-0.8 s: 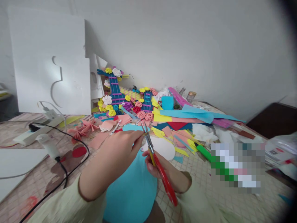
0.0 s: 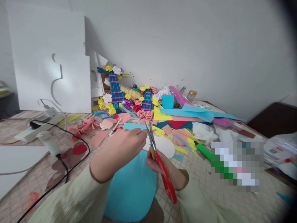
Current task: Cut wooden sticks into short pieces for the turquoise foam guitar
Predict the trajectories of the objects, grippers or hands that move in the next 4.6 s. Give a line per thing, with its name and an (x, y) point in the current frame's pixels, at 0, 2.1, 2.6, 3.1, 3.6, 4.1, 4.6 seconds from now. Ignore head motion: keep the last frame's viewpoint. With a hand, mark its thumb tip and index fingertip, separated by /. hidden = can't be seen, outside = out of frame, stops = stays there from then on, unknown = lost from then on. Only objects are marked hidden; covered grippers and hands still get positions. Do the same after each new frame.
red-handled scissors: (158, 159) (163, 144) (162, 146) (169, 137) (174, 137) (172, 137) hidden
thin wooden stick: (147, 133) hidden hidden (163, 116) (169, 115) (166, 117) hidden
left hand: (141, 138)/(140, 139) (173, 156)/(167, 143) (171, 155)/(167, 144) (157, 148)/(157, 138) outside/(177, 201) outside/(165, 195) outside/(159, 190)

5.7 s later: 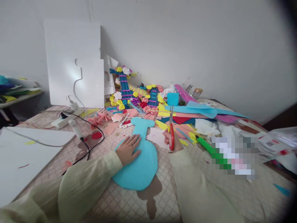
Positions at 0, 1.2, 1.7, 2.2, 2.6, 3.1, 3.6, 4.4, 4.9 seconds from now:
red-handled scissors: (172, 129) hidden hidden (190, 125) (200, 128) (191, 127) (183, 127) (161, 137) (163, 136)
turquoise foam guitar shape: (136, 159) (136, 159) (145, 165) (145, 168) (159, 178) (144, 157) (141, 145) stops
thin wooden stick: (165, 111) hidden hidden (183, 104) (199, 107) hidden hidden (153, 114) hidden
left hand: (141, 150)/(142, 139) (113, 161)/(117, 158) (128, 148)/(129, 148) (131, 148)/(131, 137) (116, 170)/(129, 148) (129, 136)/(129, 128) (126, 129)/(123, 136) (154, 119)/(155, 116) (154, 121)/(154, 120)

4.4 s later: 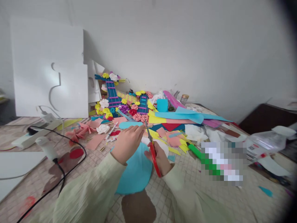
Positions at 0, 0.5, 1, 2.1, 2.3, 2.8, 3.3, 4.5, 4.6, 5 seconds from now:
red-handled scissors: (153, 151) (154, 151) (154, 153) (153, 155) (153, 155) (155, 159) (154, 156) (152, 159) (152, 159) (153, 162)
left hand: (144, 132)/(145, 128) (143, 134)/(144, 132) (139, 136)/(142, 134) (138, 135)/(142, 133) (137, 136)/(143, 132) (137, 136)/(142, 133) (137, 137)/(144, 132) (136, 138)/(140, 138) (135, 138)/(141, 137) (133, 138)/(139, 138)
right hand: (146, 153)/(149, 148) (147, 153)/(145, 139) (146, 154)/(145, 141) unknown

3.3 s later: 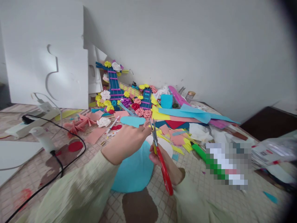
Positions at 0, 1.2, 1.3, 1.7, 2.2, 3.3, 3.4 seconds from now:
red-handled scissors: (160, 156) (156, 158) (156, 159) (158, 163) (157, 163) (161, 163) hidden
left hand: (142, 134)/(149, 129) (141, 135)/(144, 136) (140, 135)/(145, 134) (137, 135)/(143, 136) (140, 136)/(147, 137) (139, 140)/(144, 141) (139, 140)/(145, 141)
right hand: (149, 154)/(151, 151) (146, 161)/(150, 158) (145, 160)/(149, 157) (148, 165)/(149, 154) (145, 168)/(148, 158) (148, 164)/(150, 157) unknown

